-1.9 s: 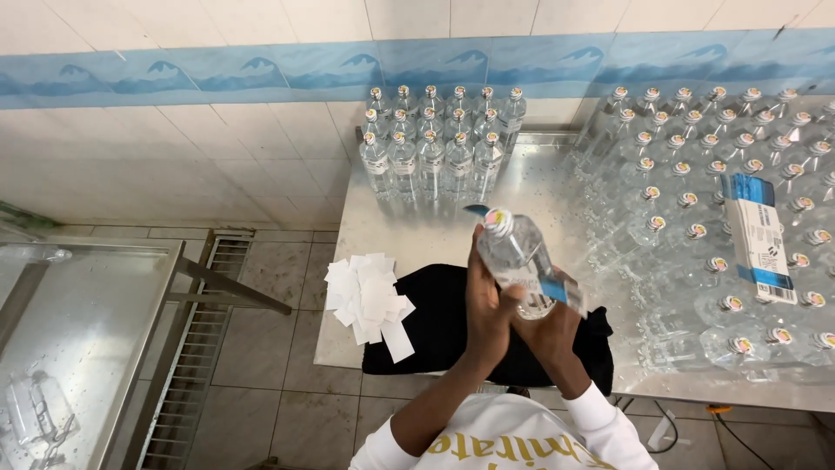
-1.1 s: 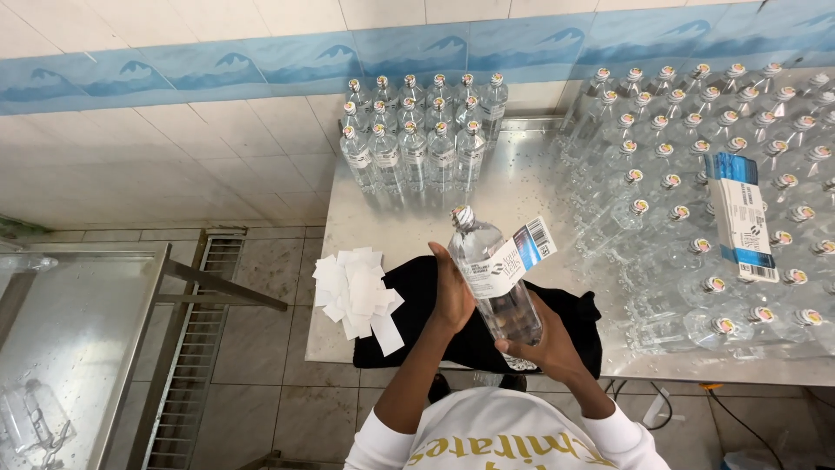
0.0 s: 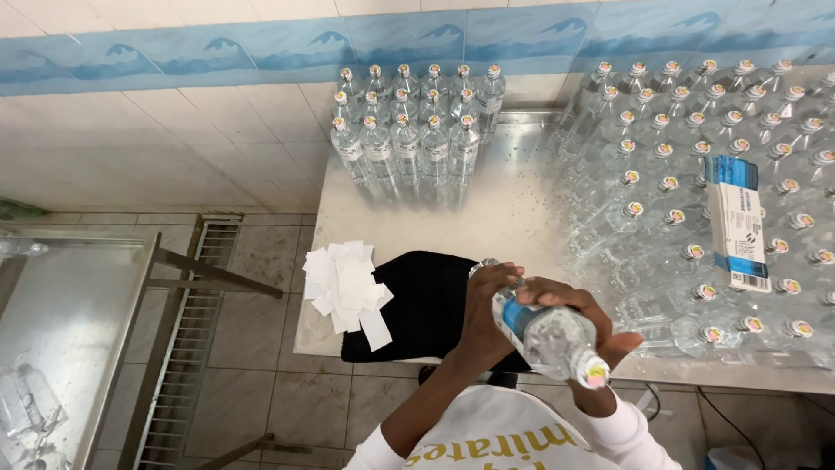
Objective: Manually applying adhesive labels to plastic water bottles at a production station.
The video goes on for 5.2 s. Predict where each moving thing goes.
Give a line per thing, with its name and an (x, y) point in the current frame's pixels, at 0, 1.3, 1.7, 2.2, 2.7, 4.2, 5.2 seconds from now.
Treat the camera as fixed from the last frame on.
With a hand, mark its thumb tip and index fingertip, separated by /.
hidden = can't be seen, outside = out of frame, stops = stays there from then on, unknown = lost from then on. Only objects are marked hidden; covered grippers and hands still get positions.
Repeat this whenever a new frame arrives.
clear water bottle with blue and white label: (541, 329) (506, 169) (489, 122) (527, 197) (502, 256) (457, 299) (397, 301)
clear water bottle with blue and white label: (463, 150) (463, 150) (463, 150) (463, 150) (463, 150) (463, 150) (496, 217)
left hand: (544, 315)/(514, 281) (468, 301)/(435, 273) (433, 366)/(409, 354) (446, 306)/(439, 288) (483, 257)/(476, 235) (462, 298)/(458, 280) (366, 304)/(394, 283)
right hand: (639, 336)/(543, 304) (489, 183)/(518, 160) (474, 147)/(494, 126) (540, 211)/(518, 195) (527, 288)/(489, 263) (484, 296)/(478, 280) (497, 218)/(495, 204)

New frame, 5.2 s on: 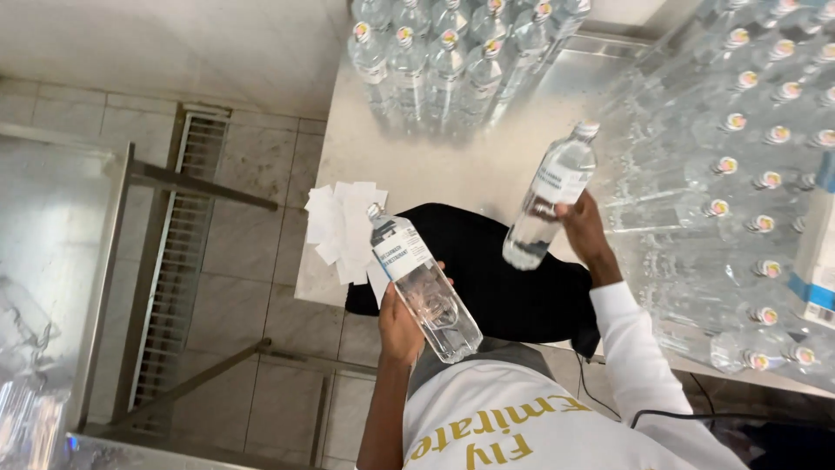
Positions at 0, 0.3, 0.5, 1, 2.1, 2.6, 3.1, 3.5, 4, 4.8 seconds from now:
clear water bottle with blue and white label: (423, 285) (424, 270) (438, 284) (457, 311) (465, 318) (464, 315) (467, 315) (465, 322) (471, 319) (472, 317)
clear water bottle with blue and white label: (551, 197) (548, 269) (545, 289) (572, 321) (548, 322) (547, 317) (539, 325) (531, 334) (532, 332) (541, 321)
left hand: (387, 285)/(420, 262) (402, 275)/(434, 254) (439, 297)/(437, 256) (471, 342)/(452, 278) (455, 313)/(447, 280) (462, 324)/(446, 277) (478, 340)/(453, 282) (484, 342)/(438, 279) (492, 341)/(446, 279) (492, 338)/(446, 279)
right hand: (554, 203)/(550, 176) (590, 254)/(523, 251) (579, 269)/(510, 266) (579, 318)/(526, 292) (563, 318)/(511, 296) (559, 317)/(515, 294) (584, 322)/(510, 306) (570, 331)/(508, 323) (569, 335)/(512, 330) (574, 322)/(514, 293)

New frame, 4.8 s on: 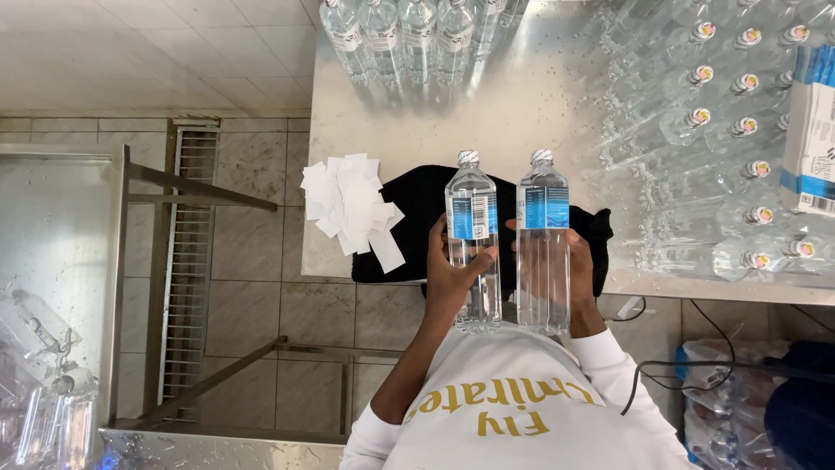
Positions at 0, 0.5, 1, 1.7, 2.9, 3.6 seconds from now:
clear water bottle with blue and white label: (474, 242) (470, 242) (468, 240) (471, 238) (479, 248) (493, 243)
clear water bottle with blue and white label: (543, 244) (546, 246) (539, 247) (537, 243) (578, 238) (575, 240)
left hand: (495, 253)/(444, 213) (491, 248)/(441, 213) (489, 248)/(439, 213) (491, 243)/(444, 209) (491, 261)/(462, 219) (507, 263)/(476, 214)
right hand: (573, 233)/(513, 222) (565, 234)/(527, 219) (556, 223)/(524, 221) (554, 223)/(521, 224) (559, 260)/(589, 199) (557, 255)/(575, 202)

